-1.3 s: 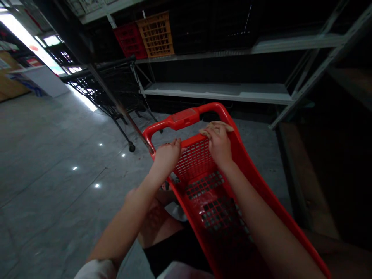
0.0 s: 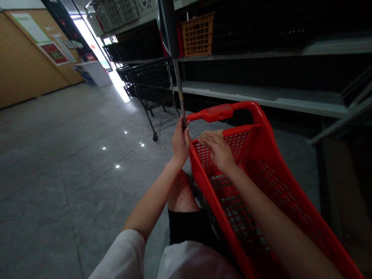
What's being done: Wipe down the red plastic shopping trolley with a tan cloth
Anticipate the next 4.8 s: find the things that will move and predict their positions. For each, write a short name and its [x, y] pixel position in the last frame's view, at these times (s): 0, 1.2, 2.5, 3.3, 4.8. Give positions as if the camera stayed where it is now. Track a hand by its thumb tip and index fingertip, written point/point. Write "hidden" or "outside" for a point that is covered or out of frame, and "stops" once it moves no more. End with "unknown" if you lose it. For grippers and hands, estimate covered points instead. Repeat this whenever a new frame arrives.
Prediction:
red plastic shopping trolley: [247, 182] [242, 179] [248, 180] [243, 163] [221, 150]
tan cloth: [212, 135] hidden [213, 162] [196, 178] [227, 208]
left hand: [186, 128]/[181, 114] [189, 128]/[190, 121] [190, 127]/[188, 117] [188, 116]/[185, 108] [213, 177]/[217, 174]
right hand: [211, 148]/[197, 140] [191, 152]/[184, 147] [192, 163]/[190, 165] [197, 176]/[196, 176] [228, 207]/[220, 197]

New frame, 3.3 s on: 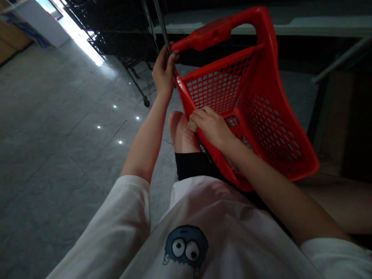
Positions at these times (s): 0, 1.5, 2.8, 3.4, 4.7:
red plastic shopping trolley: [241, 105] [218, 92] [219, 83] [219, 87] [218, 87]
tan cloth: [192, 126] [223, 146] [257, 127] [282, 121] [280, 126]
left hand: [174, 52]/[170, 42] [209, 123]/[214, 120] [248, 141]/[242, 139] [255, 150]/[241, 148] [245, 151]/[238, 146]
right hand: [193, 123]/[192, 124] [224, 145]/[217, 138] [266, 130]/[255, 121] [285, 123]/[274, 116] [283, 125]/[273, 121]

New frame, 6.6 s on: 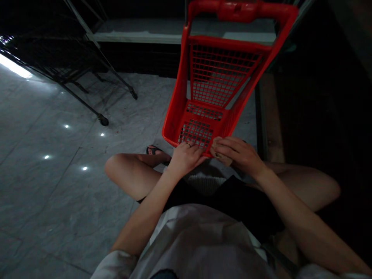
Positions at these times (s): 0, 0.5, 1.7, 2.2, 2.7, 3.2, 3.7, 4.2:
red plastic shopping trolley: [212, 93] [231, 97] [241, 90] [236, 91] [230, 93] [229, 94] [224, 95] [223, 96]
tan cloth: [220, 151] [251, 128] [242, 124] [219, 130] [293, 93] [233, 115] [300, 92] [292, 101]
left hand: [209, 157]/[202, 153] [228, 162]/[216, 156] [211, 148]/[215, 139] [208, 134]/[207, 133] [197, 136]/[197, 132] [203, 126]/[203, 120] [198, 122]/[200, 119] [198, 125]/[200, 122]
right hand: [223, 152]/[215, 150] [253, 131]/[244, 125] [246, 126]/[236, 121] [224, 125]/[217, 121] [290, 91]/[282, 87] [235, 116]/[227, 111] [294, 98]/[285, 90] [291, 104]/[283, 98]

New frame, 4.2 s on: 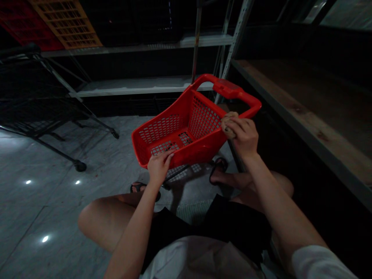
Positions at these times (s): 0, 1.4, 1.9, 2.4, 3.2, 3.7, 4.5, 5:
red plastic shopping trolley: [186, 128] [192, 126] [192, 128] [186, 124] [168, 122] [159, 122] [159, 122] [153, 122]
tan cloth: [228, 126] [201, 149] [220, 133] [199, 151] [199, 156] [197, 144] [198, 158] [172, 178]
left hand: [172, 154]/[174, 150] [182, 156]/[184, 150] [177, 171]/[179, 172] [184, 170]/[185, 165] [188, 161]/[189, 154] [171, 161]/[172, 159] [177, 161]/[182, 155] [174, 163]/[177, 161]
right hand: [228, 127]/[223, 124] [202, 149]/[203, 144] [215, 135]/[220, 132] [195, 154]/[199, 151] [190, 158]/[197, 152] [189, 147]/[195, 141] [194, 159]/[198, 154] [170, 177]/[171, 171]

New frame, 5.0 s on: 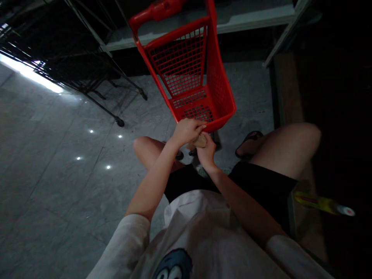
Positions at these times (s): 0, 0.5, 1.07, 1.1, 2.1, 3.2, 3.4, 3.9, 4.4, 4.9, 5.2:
red plastic shopping trolley: [186, 74] [189, 78] [192, 73] [192, 73] [192, 79] [186, 84] [184, 85] [177, 88] [173, 86] [172, 92] [169, 95]
tan cloth: [199, 141] [240, 126] [205, 137] [207, 137] [223, 128] [214, 121] [220, 104] [211, 127] [208, 135] [227, 117] [214, 119]
left hand: [204, 126]/[207, 125] [209, 128]/[214, 124] [204, 123]/[205, 127] [205, 123]/[205, 127] [206, 127]/[203, 127] [202, 120]/[203, 112] [203, 119]/[202, 113] [200, 127]/[203, 118] [203, 126]/[205, 119] [193, 143]/[200, 139] [178, 146]/[183, 146]
right hand: [198, 140]/[200, 134] [230, 126]/[241, 123] [200, 140]/[206, 133] [201, 140]/[208, 134] [216, 127]/[223, 120] [211, 121]/[213, 120] [214, 107]/[220, 101] [209, 126]/[211, 126] [204, 136]/[207, 133] [225, 117]/[230, 113] [206, 119]/[210, 117]

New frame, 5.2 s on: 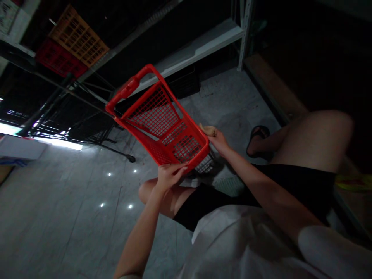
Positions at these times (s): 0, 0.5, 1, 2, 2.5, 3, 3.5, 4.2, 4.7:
red plastic shopping trolley: [163, 126] [169, 115] [178, 108] [190, 98] [191, 96] [193, 98] [195, 97] [193, 99] [190, 102]
tan cloth: [209, 131] [209, 141] [216, 134] [214, 127] [206, 142] [212, 135] [218, 121] [213, 116] [193, 155]
left hand: [184, 166]/[188, 164] [188, 157]/[185, 160] [208, 149]/[200, 155] [201, 144]/[196, 151] [197, 142]/[191, 150] [200, 148]/[193, 155] [200, 151]/[196, 154] [186, 139]/[196, 122] [187, 142]/[195, 127]
right hand: [201, 133]/[204, 131] [202, 145]/[205, 144] [207, 137]/[211, 130] [212, 129]/[213, 122] [203, 144]/[202, 139] [208, 136]/[210, 133] [215, 122]/[217, 117] [212, 115]/[213, 112] [190, 155]/[189, 154]

